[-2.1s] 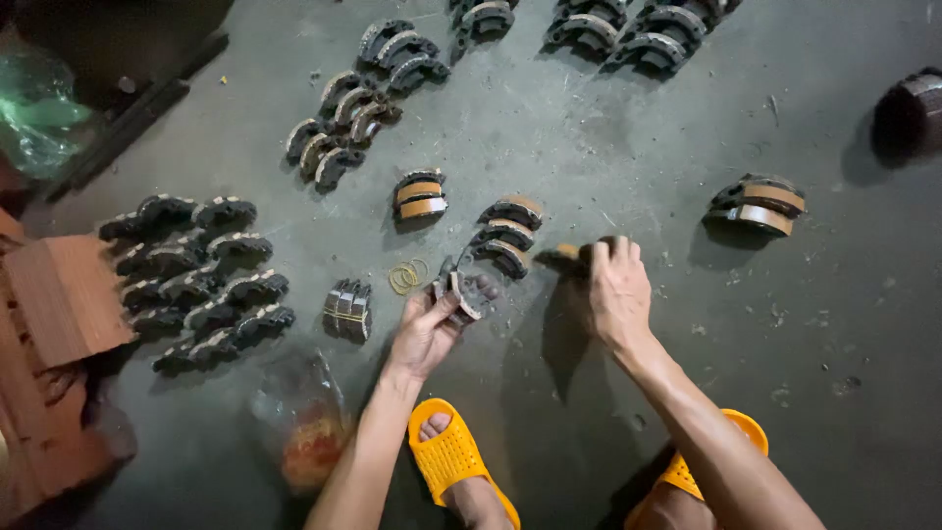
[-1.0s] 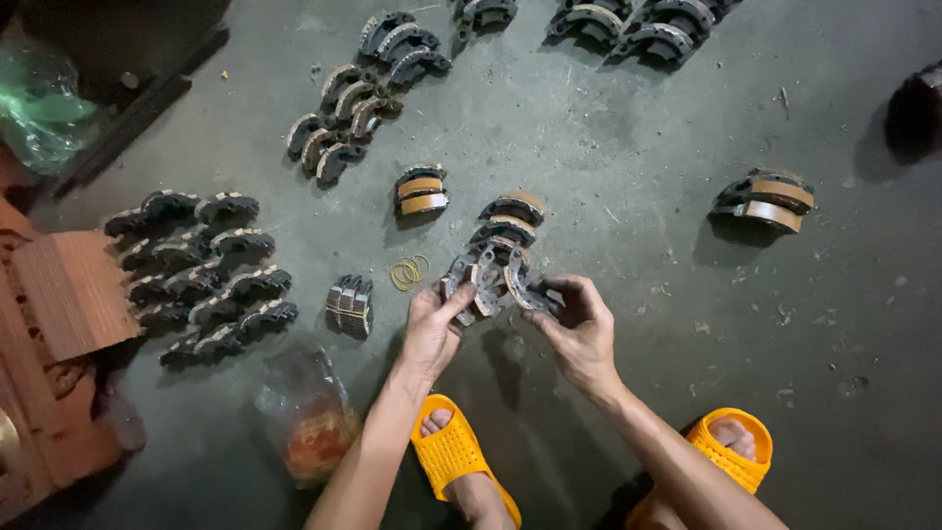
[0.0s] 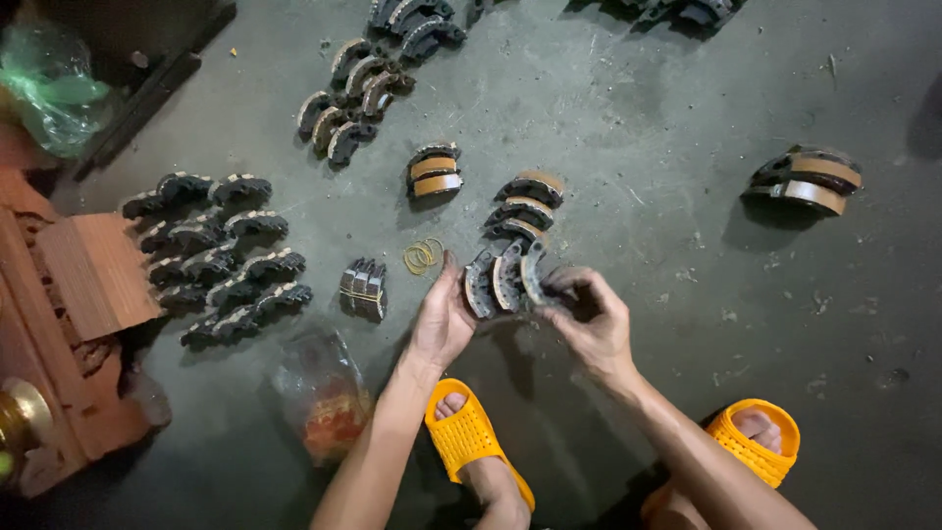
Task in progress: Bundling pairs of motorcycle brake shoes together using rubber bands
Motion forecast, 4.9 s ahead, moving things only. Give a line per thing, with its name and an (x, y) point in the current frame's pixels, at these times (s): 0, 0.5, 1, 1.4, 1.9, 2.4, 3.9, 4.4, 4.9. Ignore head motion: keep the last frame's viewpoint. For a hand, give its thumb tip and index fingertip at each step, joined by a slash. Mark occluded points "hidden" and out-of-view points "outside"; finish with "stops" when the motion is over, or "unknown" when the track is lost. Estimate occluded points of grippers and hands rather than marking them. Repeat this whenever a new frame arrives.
curved brake shoe: (477, 287) (455, 284) (450, 284) (455, 278) (462, 278) (454, 280) (461, 279) (454, 277) (454, 284)
curved brake shoe: (506, 278) (474, 281) (476, 270) (480, 278) (489, 274) (482, 274) (490, 276) (483, 272) (481, 281)
curved brake shoe: (536, 275) (610, 204) (615, 212) (621, 219) stops
curved brake shoe: (533, 187) (533, 187) (560, 204) (516, 263) (523, 246) (619, 167) stops
curved brake shoe: (524, 211) (524, 211) (524, 211) (524, 211) (524, 211) (524, 211) (527, 272) (553, 190) (553, 190)
curved brake shoe: (517, 231) (517, 231) (517, 231) (517, 231) (517, 231) (517, 231) (517, 231) (517, 231) (530, 257)
left hand: (458, 239)/(471, 249) (478, 273)/(471, 262) (466, 266)/(464, 258) (478, 276)/(469, 251) (481, 278)/(473, 258) (479, 275)/(474, 262) (477, 281)/(469, 257) (480, 269)/(474, 254) (476, 277)/(471, 260)
right hand: (536, 310)/(555, 289) (577, 238)/(581, 219) (547, 219)/(576, 212) (517, 291)/(531, 256) (528, 273)/(532, 255) (544, 238)/(547, 214) (523, 297)/(546, 278) (547, 243)/(544, 231) (526, 285)/(540, 265)

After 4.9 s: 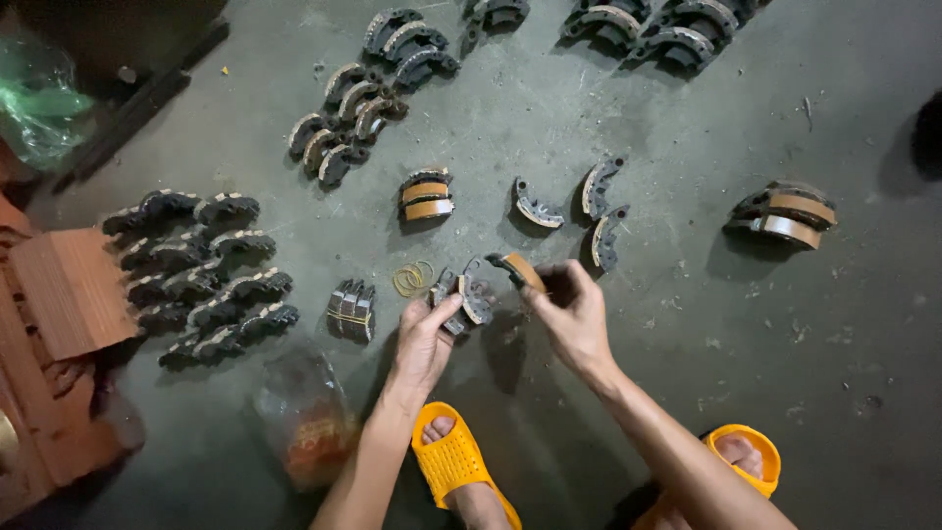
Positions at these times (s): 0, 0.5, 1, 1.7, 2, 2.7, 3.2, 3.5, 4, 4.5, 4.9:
curved brake shoe: (446, 299) (448, 299) (439, 305) (443, 305) (455, 302) (461, 296) (470, 302) (485, 310) (485, 307) (494, 309) (496, 309)
curved brake shoe: (473, 294) (472, 295) (463, 300) (465, 300) (479, 297) (495, 302) (515, 297) (524, 295) (535, 291) (550, 285) (550, 288)
curved brake shoe: (605, 237) (605, 237) (605, 237) (604, 241) (601, 260) (602, 252) stops
curved brake shoe: (520, 271) (500, 292) (513, 283) (517, 261) stops
left hand: (467, 291)/(462, 274) (478, 296)/(467, 271) (451, 291)/(446, 279) (454, 293)/(448, 284) (469, 296)/(465, 282) (506, 307)/(488, 290) (510, 303)/(496, 286) (465, 290)/(483, 280) (472, 304)/(477, 281) (454, 301)/(482, 275) (457, 304)/(480, 278)
right hand: (517, 297)/(530, 277) (497, 321)/(515, 284) (518, 302)/(521, 281) (590, 269)/(617, 235) (626, 279)/(614, 259) (593, 271)/(597, 242) (531, 320)/(525, 280) (537, 319)/(531, 278) (541, 312)/(540, 271) (554, 303)/(552, 265) (555, 304)/(554, 269)

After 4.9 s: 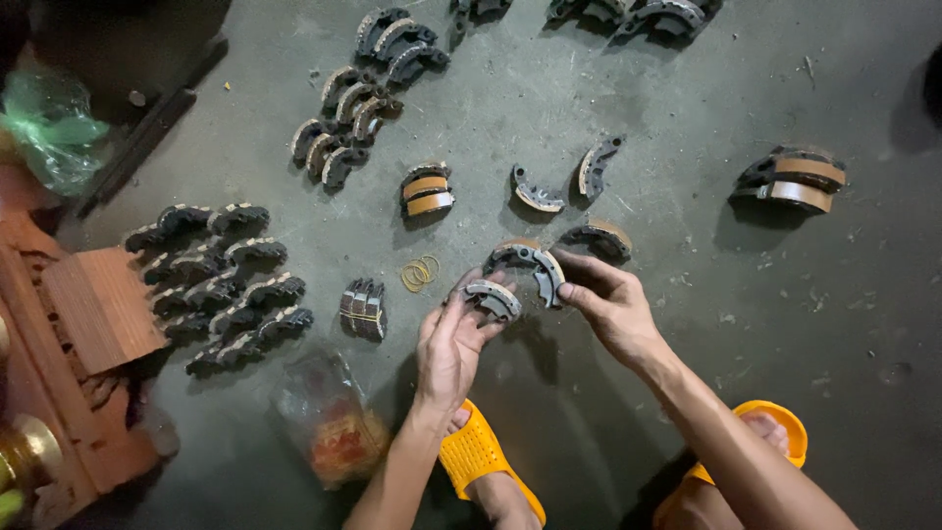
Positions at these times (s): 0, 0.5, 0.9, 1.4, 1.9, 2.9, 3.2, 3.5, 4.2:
curved brake shoe: (493, 297) (472, 300) (490, 306) (442, 301) (428, 297) (438, 293) (440, 296) (443, 294) (414, 297)
curved brake shoe: (546, 274) (538, 275) (523, 288) (461, 298) (445, 288) (460, 287) (460, 289) (464, 287) (431, 290)
curved brake shoe: (595, 166) (595, 166) (595, 166) (595, 166) (595, 166) (558, 232) (509, 270) (503, 271) (452, 289)
curved brake shoe: (534, 193) (534, 193) (534, 193) (516, 203) (496, 284) (505, 191) stops
left hand: (454, 294)/(476, 268) (487, 293)/(482, 287) (519, 293)/(515, 302) (483, 294)/(472, 290) (482, 287)/(461, 278) (482, 280)/(478, 267) (490, 278)/(476, 268) (489, 275)/(479, 270) (453, 285)/(443, 277)
right hand: (552, 289)/(549, 255) (538, 295)/(545, 252) (516, 318)/(527, 269) (530, 225)/(528, 198) (523, 277)/(502, 263) (578, 237)/(568, 214) (547, 273)/(522, 253) (540, 282)/(525, 256) (520, 278)/(523, 257)

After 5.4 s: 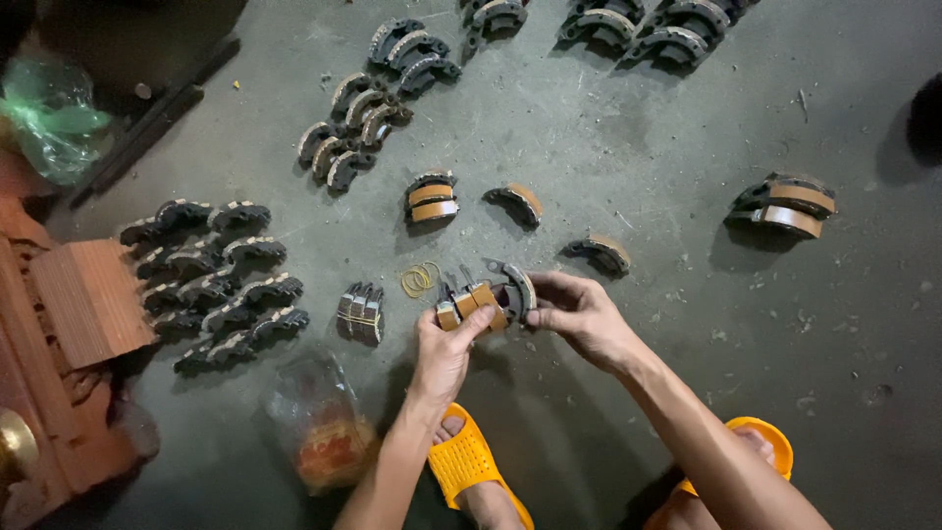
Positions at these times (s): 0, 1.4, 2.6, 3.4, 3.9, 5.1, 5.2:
curved brake shoe: (447, 312) (462, 322) (511, 295) (577, 225) (616, 184) stops
curved brake shoe: (467, 306) (478, 318) (525, 287) (593, 216) (634, 174) stops
curved brake shoe: (601, 252) (601, 252) (601, 252) (601, 252) (530, 253) (547, 286) (521, 306)
curved brake shoe: (487, 303) (497, 314) (536, 280) (661, 161) (647, 162) stops
curved brake shoe: (517, 200) (517, 200) (517, 200) (517, 200) (479, 309) (489, 303) (495, 307)
curved brake shoe: (518, 290) (528, 263) hidden (492, 295) (466, 308) (474, 314) (478, 316)
left hand: (505, 308)/(484, 298) (508, 336)/(494, 338) (515, 292)/(523, 318) (518, 304)/(491, 288) (475, 324)/(485, 291) (518, 319)/(507, 314) (522, 324)/(509, 324)
right hand: (525, 321)/(519, 279) (495, 342)/(503, 312) (519, 325)/(542, 264) (579, 197)/(590, 161) (552, 248)/(545, 249) (547, 303)/(561, 286) (524, 321)/(536, 297)

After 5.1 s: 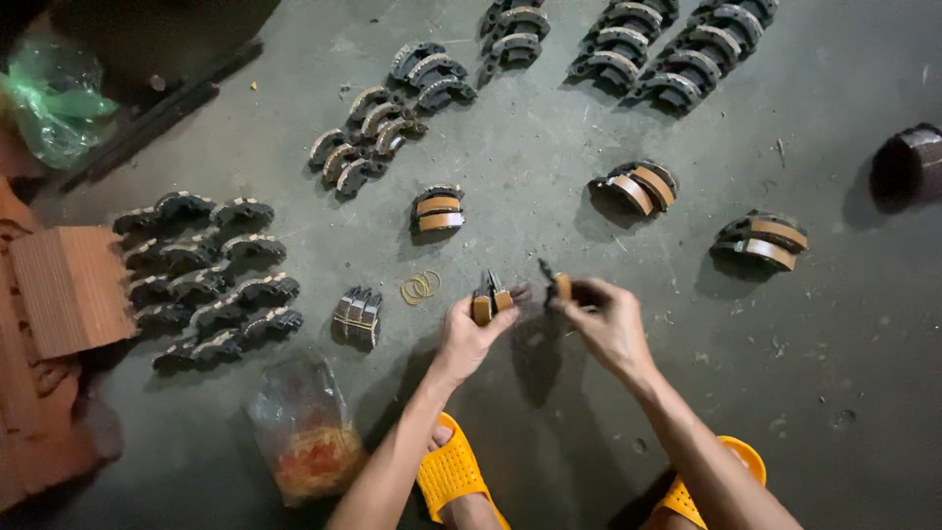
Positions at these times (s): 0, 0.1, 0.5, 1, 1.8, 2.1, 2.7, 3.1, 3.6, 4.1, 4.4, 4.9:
curved brake shoe: (626, 194) (626, 194) (626, 194) (626, 194) (626, 194) (626, 194) (633, 196) (596, 190) (552, 184) stops
curved brake shoe: (643, 185) (643, 185) (643, 185) (643, 185) (643, 185) (643, 185) (645, 186) (567, 160) (557, 166) stops
curved brake shoe: (556, 287) (534, 302) (526, 307) (529, 312) (533, 289) (537, 287) (545, 285) (552, 289) (546, 287) (538, 289) stops
curved brake shoe: (502, 297) (506, 302) (504, 306) (511, 314) (524, 299) (507, 313) (544, 301) (551, 302) (549, 303) (538, 303) stops
curved brake shoe: (481, 308) (484, 311) (480, 313) (490, 317) (511, 310) (515, 314) (521, 321) stops
stack of tan-lined brake shoes: (764, 240) (764, 240) (764, 240) (764, 240) (764, 240) (764, 240) (764, 240) (764, 240) (781, 247) (751, 252) (693, 266) (562, 309)
left hand: (522, 317)/(511, 312) (524, 322)/(511, 321) (522, 326)/(508, 325) (528, 333)/(507, 338) (513, 292)/(535, 313) (493, 323)/(491, 322) (529, 335)/(531, 285) (518, 328)/(537, 299) (527, 333)/(542, 302) (557, 324)/(554, 283) (622, 318)/(616, 279) (559, 299)/(579, 287)
right hand: (550, 305)/(563, 290) (529, 319)/(542, 297) (529, 326)/(529, 310) (528, 324)/(523, 313) (523, 327)/(536, 275) (538, 303)/(534, 279) (638, 204)/(650, 160) (586, 176)/(560, 149) (769, 271)/(777, 219) (737, 266)/(786, 243) (680, 289)/(704, 257) (586, 322)/(585, 281)

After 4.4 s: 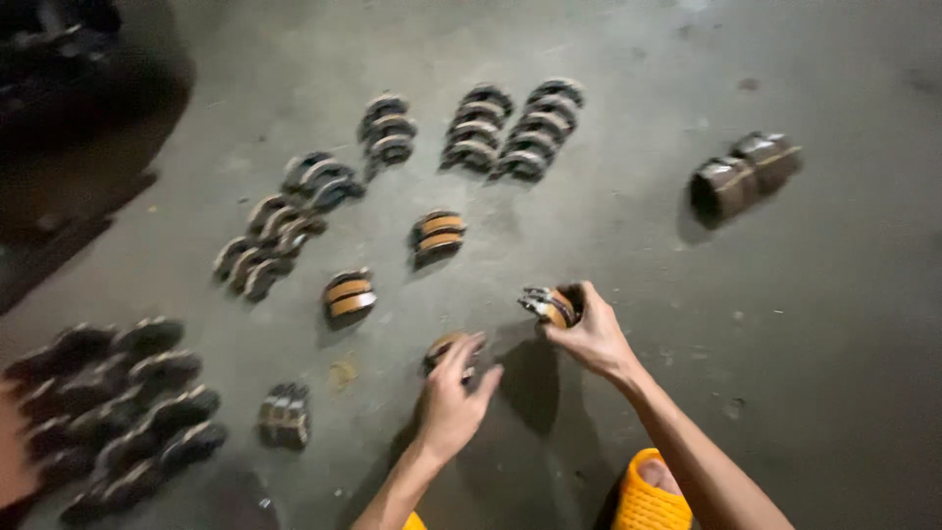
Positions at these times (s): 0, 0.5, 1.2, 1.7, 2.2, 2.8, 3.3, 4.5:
stack of tan-lined brake shoes: (553, 306) (443, 379) (454, 387) (443, 396) (376, 464) (272, 501) (276, 455) (280, 415)
yellow rubber band: hidden hidden hidden hidden hidden (321, 384) (313, 374) (284, 380)
left hand: (497, 373)/(486, 337) (435, 372)/(454, 353) (462, 382)/(461, 395) (462, 398)/(469, 392) (390, 460)/(389, 454) (279, 496)/(288, 472) (282, 451)/(288, 439) (310, 420)/(302, 432)
right hand: (546, 330)/(561, 295) (464, 387)/(457, 347) (464, 421)/(472, 378) (470, 414)/(469, 397) (422, 462)/(410, 453) (326, 374)/(330, 368) (321, 360)/(323, 354) (278, 370)/(295, 366)

